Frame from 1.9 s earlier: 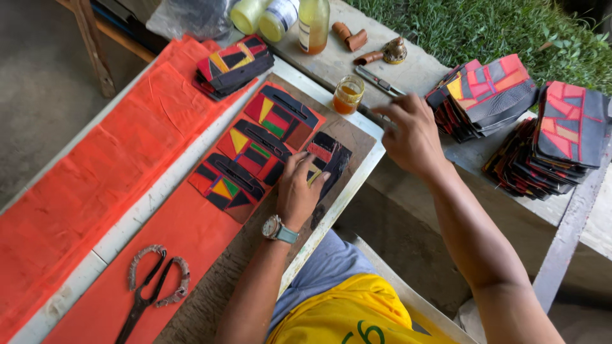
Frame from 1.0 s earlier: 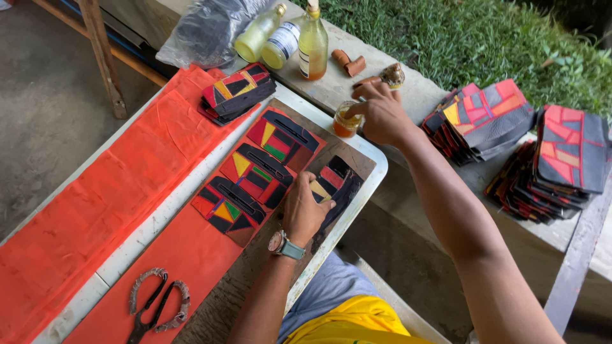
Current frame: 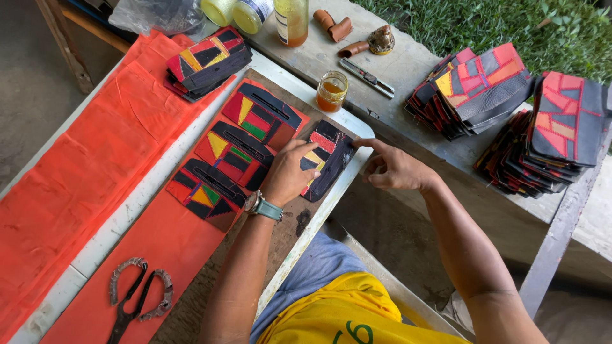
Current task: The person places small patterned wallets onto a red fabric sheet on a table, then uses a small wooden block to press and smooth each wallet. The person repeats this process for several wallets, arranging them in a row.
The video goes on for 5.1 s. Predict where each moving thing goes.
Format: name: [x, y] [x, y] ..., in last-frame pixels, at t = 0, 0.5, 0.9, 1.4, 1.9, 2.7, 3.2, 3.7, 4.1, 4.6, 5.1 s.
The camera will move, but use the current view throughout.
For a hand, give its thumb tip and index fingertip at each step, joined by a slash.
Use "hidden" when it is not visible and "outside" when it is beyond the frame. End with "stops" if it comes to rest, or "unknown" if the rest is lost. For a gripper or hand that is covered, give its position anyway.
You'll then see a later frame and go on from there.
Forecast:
patterned patchwork wallet: [324, 159] [324, 160] [327, 163] [330, 165] [328, 165] [326, 162] [323, 161] [297, 162] [308, 155] stops
left hand: [317, 174]/[315, 145] [318, 176]/[315, 146] [320, 176]/[316, 147] [326, 179]/[323, 149] [320, 179]/[321, 151] [316, 177]/[315, 150] [318, 178]/[315, 153] [302, 199]/[301, 175] [322, 188]/[321, 168] [316, 185]/[321, 168] [314, 183]/[317, 165]
right hand: [375, 181]/[359, 147] [368, 192]/[355, 148] [359, 208]/[343, 166] [362, 110]/[346, 88] [376, 110]/[349, 96] [352, 242]/[324, 190] [351, 192]/[344, 177] [344, 109]/[337, 93] [366, 202]/[353, 152] [355, 216]/[340, 169] [355, 205]/[338, 185]

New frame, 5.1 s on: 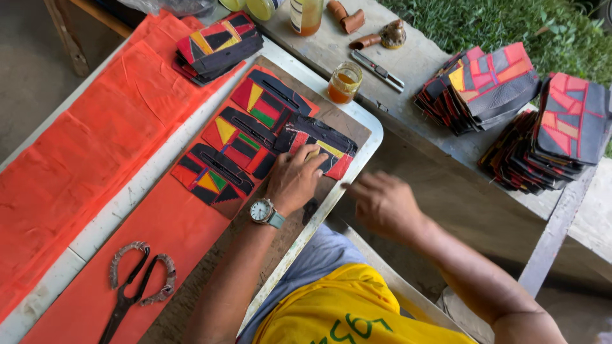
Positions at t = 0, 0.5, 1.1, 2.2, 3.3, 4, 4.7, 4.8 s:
patterned patchwork wallet: [318, 147] [331, 156] [327, 156] [330, 159] [331, 158] [331, 156] [314, 152] [315, 153]
left hand: [320, 176]/[324, 157] [328, 175]/[332, 157] [326, 169]/[327, 143] [323, 173]/[324, 147] [319, 176]/[322, 145] [328, 155]/[315, 131] [309, 151]/[294, 141] [307, 152]/[292, 146]
right hand: [361, 198]/[346, 177] [347, 112]/[343, 87] [383, 190]/[367, 130] [352, 112]/[346, 89] [349, 227]/[335, 180] [354, 170]/[354, 148] [371, 134]/[369, 92] [372, 189]/[365, 134]

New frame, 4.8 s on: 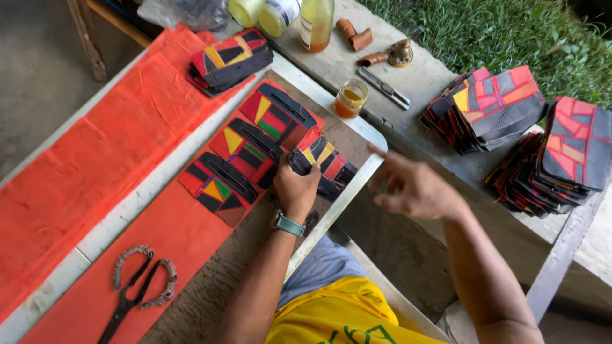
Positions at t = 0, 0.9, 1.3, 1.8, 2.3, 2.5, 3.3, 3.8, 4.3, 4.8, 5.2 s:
patterned patchwork wallet: [323, 163] [319, 161] [319, 171] [325, 171] [325, 175] [325, 175] [322, 177] [322, 187] [283, 168] [169, 245] [174, 235]
black scissors with wrapped handles: [125, 305] [125, 305] [125, 305] [125, 305] [125, 305] [125, 305] [125, 305] [125, 305] [115, 338] outside outside
left hand: [315, 162]/[300, 157] [309, 149]/[288, 128] [302, 171]/[283, 146] [313, 180]/[303, 165] [312, 183]/[300, 164] [312, 184]/[301, 165] [314, 185]/[300, 168] [318, 188]/[300, 164] [182, 269]/[126, 253] [171, 265]/[137, 237] [162, 234]/[128, 234]
right hand: [380, 199]/[372, 145] [350, 221]/[337, 198] [362, 114]/[356, 90] [380, 131]/[368, 106] [371, 201]/[361, 153] [365, 207]/[355, 159] [353, 229]/[336, 195] [345, 214]/[338, 186] [283, 182]/[308, 119] [197, 265]/[185, 190] [223, 197]/[230, 147]

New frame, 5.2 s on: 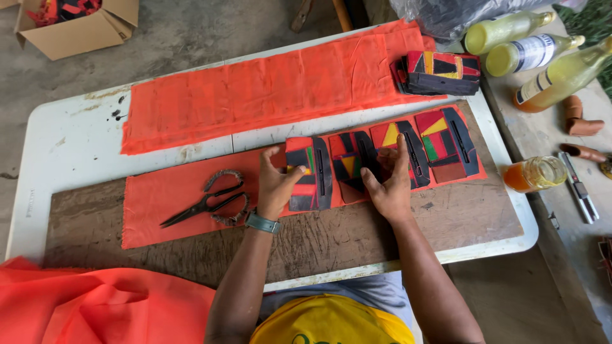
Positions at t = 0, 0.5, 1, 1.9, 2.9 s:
left hand: [302, 166]/[278, 148] [307, 171]/[286, 154] [313, 180]/[287, 157] [351, 176]/[324, 142] [259, 204]/[277, 203]
right hand: [364, 172]/[403, 138] [340, 191]/[380, 139] [341, 193]/[374, 140] [374, 164]/[399, 139] [300, 170]/[286, 169]

